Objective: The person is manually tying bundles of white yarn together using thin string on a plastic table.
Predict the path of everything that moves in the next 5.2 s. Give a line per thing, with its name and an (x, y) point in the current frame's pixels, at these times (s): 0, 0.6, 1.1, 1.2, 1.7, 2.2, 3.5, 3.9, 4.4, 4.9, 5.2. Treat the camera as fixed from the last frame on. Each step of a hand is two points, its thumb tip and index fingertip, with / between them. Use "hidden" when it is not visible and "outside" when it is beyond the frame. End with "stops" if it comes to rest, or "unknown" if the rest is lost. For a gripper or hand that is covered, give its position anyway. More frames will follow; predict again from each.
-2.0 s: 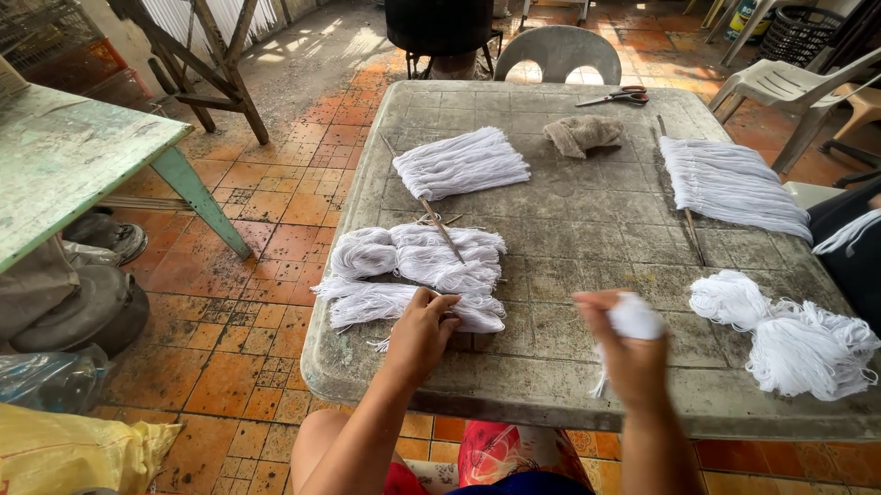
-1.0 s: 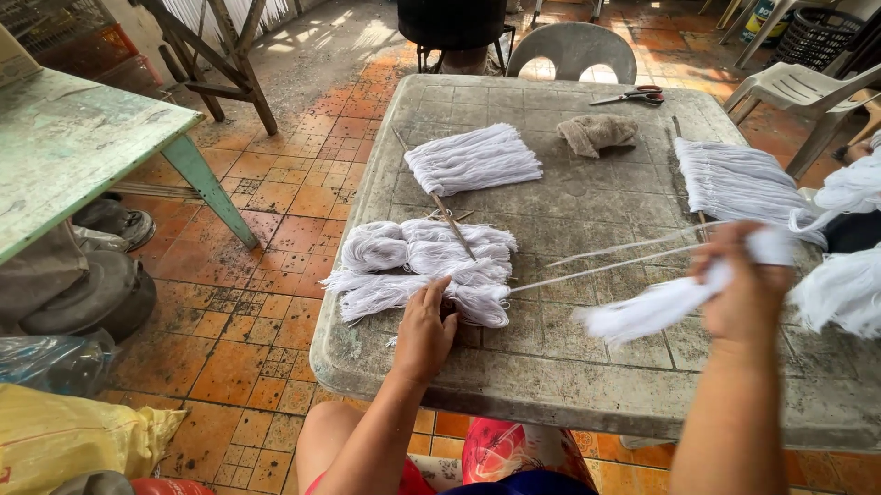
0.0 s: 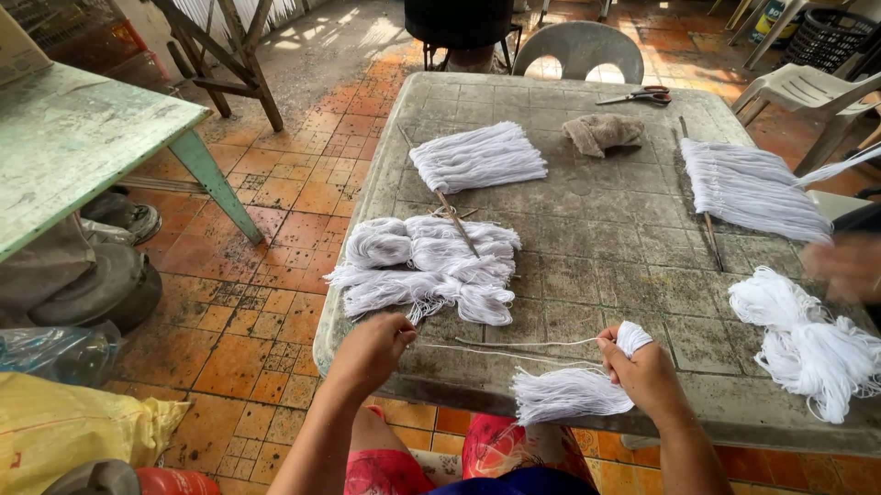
bunch of white yarn strands: (595, 389) (604, 394) (601, 395) (602, 396) (620, 376) (549, 364) (530, 356) (521, 361) (574, 374) (559, 301) (601, 347)
left hand: (414, 333)/(409, 340) (452, 338)/(450, 340) (430, 331)/(421, 333) (432, 332)/(423, 333) (425, 340)/(416, 326) (509, 359)/(510, 339) (481, 343)/(477, 347) (485, 347)/(482, 346) (480, 327)/(475, 331) (468, 309)/(470, 298) (472, 317)/(466, 284)
right hand: (602, 342)/(598, 348) (624, 344)/(614, 332) (615, 349)/(611, 336) (613, 348)/(609, 338) (638, 327)/(646, 305) (504, 354)/(505, 326) (493, 343)/(496, 336) (532, 329)/(522, 342) (594, 361)/(571, 358) (527, 308)/(531, 302) (510, 306)/(513, 305)

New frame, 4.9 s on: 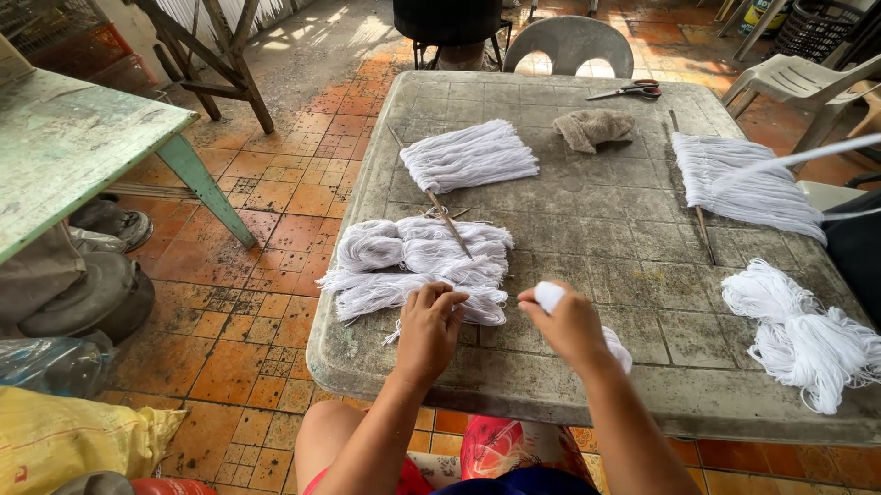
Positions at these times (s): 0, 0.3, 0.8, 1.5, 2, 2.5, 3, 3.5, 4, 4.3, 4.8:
bunch of white yarn strands: (553, 298) (597, 344) (600, 335) (686, 299) (538, 325) (602, 374) (601, 380) (599, 381) (607, 341) (536, 336) (540, 330)
left hand: (462, 310)/(464, 299) (466, 317)/(460, 284) (467, 321)/(459, 282) (465, 322)/(462, 285) (520, 357)/(517, 305) (413, 339)/(413, 347) (438, 333)/(430, 332) (435, 366)/(429, 365) (397, 337)/(389, 331) (415, 315)/(424, 294) (474, 335)/(469, 339)
right hand: (521, 307)/(525, 300) (504, 305)/(508, 304) (564, 298)/(566, 290) (773, 236)/(768, 250) (502, 344)/(498, 341) (599, 323)/(597, 326) (608, 322)/(603, 324) (603, 321)/(597, 324) (610, 294)/(620, 273) (488, 337)/(488, 318) (495, 331)/(490, 318)

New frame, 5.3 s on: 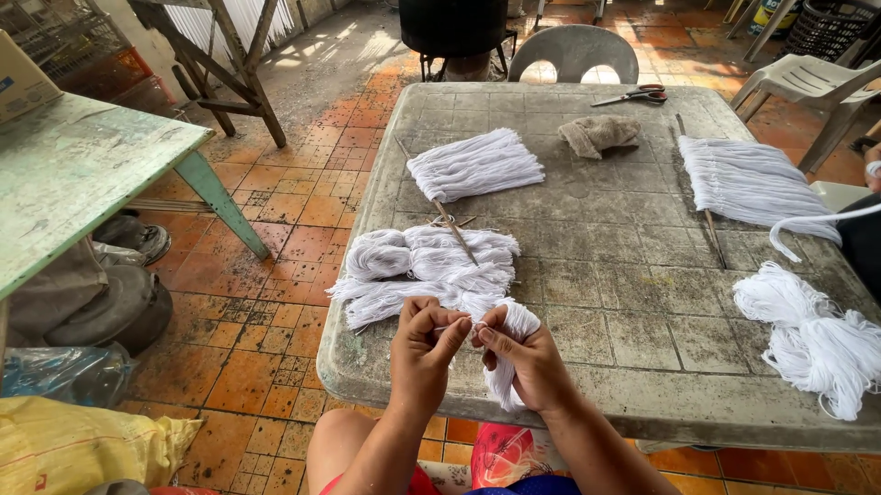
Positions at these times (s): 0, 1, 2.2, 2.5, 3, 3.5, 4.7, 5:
bunch of white yarn strands: (512, 344) (512, 340) (623, 347) (604, 294) (549, 307) (578, 371) (584, 373) (629, 367)
left hand: (466, 322)/(465, 321) (480, 328)/(482, 333) (466, 297)/(461, 294) (466, 299)/(461, 296) (501, 299)/(519, 276) (436, 348)/(434, 358) (437, 358)/(428, 358) (418, 342)/(414, 339)
right hand: (482, 333)/(484, 328) (520, 317)/(513, 319) (515, 317)/(517, 318) (668, 227)/(657, 232) (511, 320)/(515, 321) (587, 303)/(585, 314) (605, 307)/(599, 314) (649, 311)/(641, 310)

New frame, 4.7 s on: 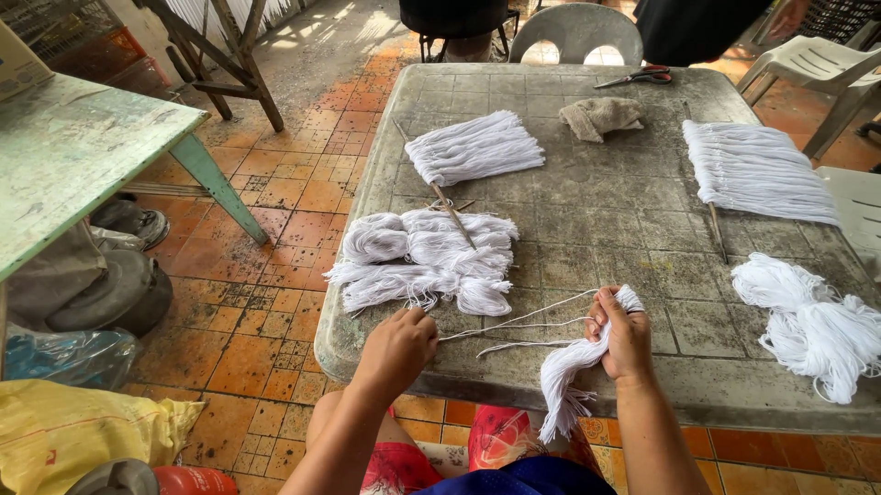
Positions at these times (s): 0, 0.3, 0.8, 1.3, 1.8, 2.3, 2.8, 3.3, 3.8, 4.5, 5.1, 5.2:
bunch of white yarn strands: (581, 356) (625, 350) (519, 318) (525, 318) (508, 332) (516, 332) (502, 344) (664, 312) (583, 332) (573, 332) (546, 298) (590, 299)
left hand: (435, 340)/(426, 341) (415, 324)/(412, 321) (497, 325)/(489, 289) (471, 334)/(463, 338) (460, 325)/(460, 323) (470, 328)/(467, 331) (480, 325)/(479, 331) (463, 288)/(464, 286) (465, 289)/(461, 284) (463, 290)/(458, 288) (464, 296)/(460, 271) (463, 297)/(459, 272)
right hand: (603, 291)/(597, 298) (647, 294)/(639, 293) (481, 320)/(477, 317) (493, 317)/(487, 321) (476, 327)/(474, 331) (489, 330)/(482, 324) (505, 335)/(468, 289) (733, 265)/(739, 246) (496, 290)/(492, 288) (479, 293)/(481, 291) (525, 272)/(525, 273) (600, 233)/(601, 248)

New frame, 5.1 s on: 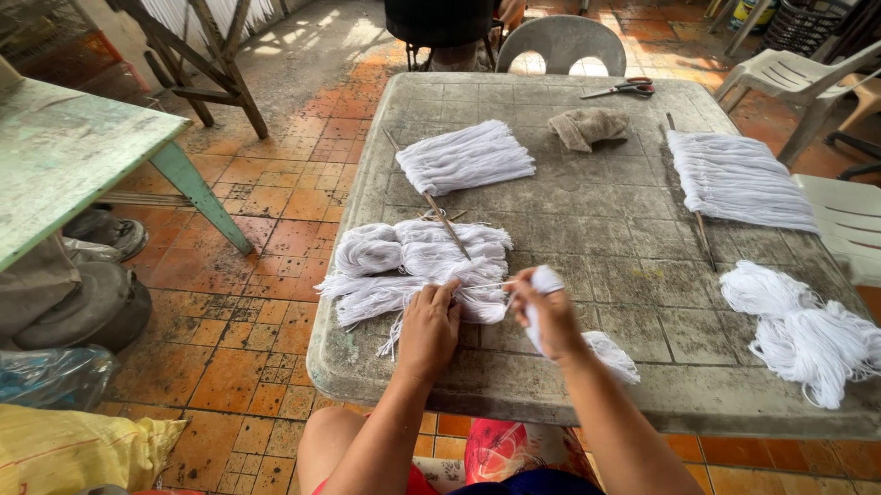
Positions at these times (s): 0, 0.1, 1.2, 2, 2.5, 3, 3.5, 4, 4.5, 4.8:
bunch of white yarn strands: (544, 309) (588, 310) (581, 387) (593, 387) (584, 389) (622, 357) (540, 368) (509, 382) (535, 351) (537, 344)
left hand: (460, 308)/(456, 283) (459, 309)/(455, 283) (425, 338)/(417, 355) (429, 334)/(422, 333) (420, 360)/(414, 360) (401, 349)/(403, 353) (493, 360)/(493, 331) (508, 370)/(511, 372) (484, 350)/(481, 346) (483, 347)/(479, 351)
right hand: (523, 283)/(522, 284) (597, 245)/(599, 259) (577, 350)/(575, 351) (608, 330)/(603, 322) (588, 339)/(587, 332) (630, 307)/(637, 286) (492, 352)/(488, 337) (498, 356)/(486, 363) (499, 347)/(495, 348) (499, 342)/(503, 339)

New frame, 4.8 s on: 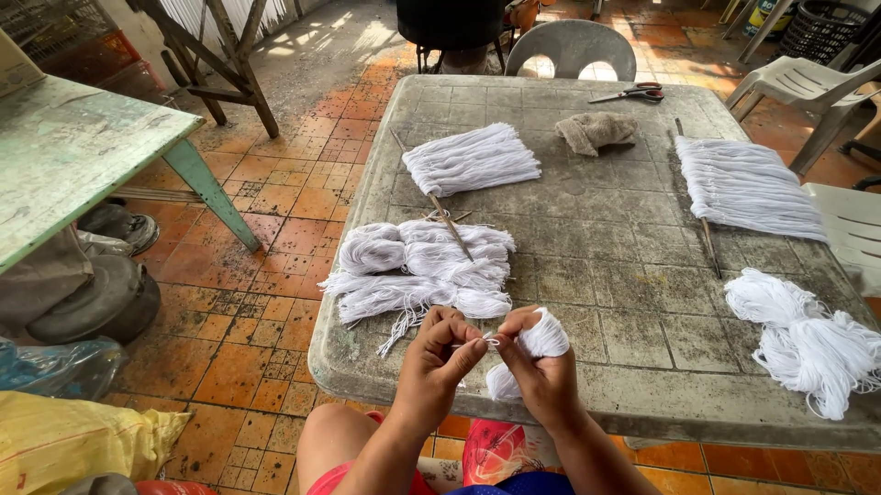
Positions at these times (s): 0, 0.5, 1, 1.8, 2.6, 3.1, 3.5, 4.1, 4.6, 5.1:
bunch of white yarn strands: (537, 341) (524, 355) (678, 322) (532, 284) (555, 335) (596, 381) (597, 381) (599, 382) (627, 349) (533, 349)
left hand: (483, 342)/(479, 346) (491, 339)/(494, 349) (448, 290)/(447, 291) (452, 306)/(444, 281) (536, 345)/(538, 323) (412, 335)/(407, 330) (443, 342)/(436, 342) (425, 347)/(420, 344) (412, 335)/(411, 338) (504, 345)/(498, 301)
right hand: (498, 337)/(503, 334) (533, 335)/(527, 345) (778, 272)/(806, 235) (500, 257)/(499, 264) (527, 332)/(521, 339) (589, 339)/(586, 343) (602, 329)/(594, 327) (603, 327)/(597, 316) (637, 301)/(642, 271) (485, 342)/(479, 318)

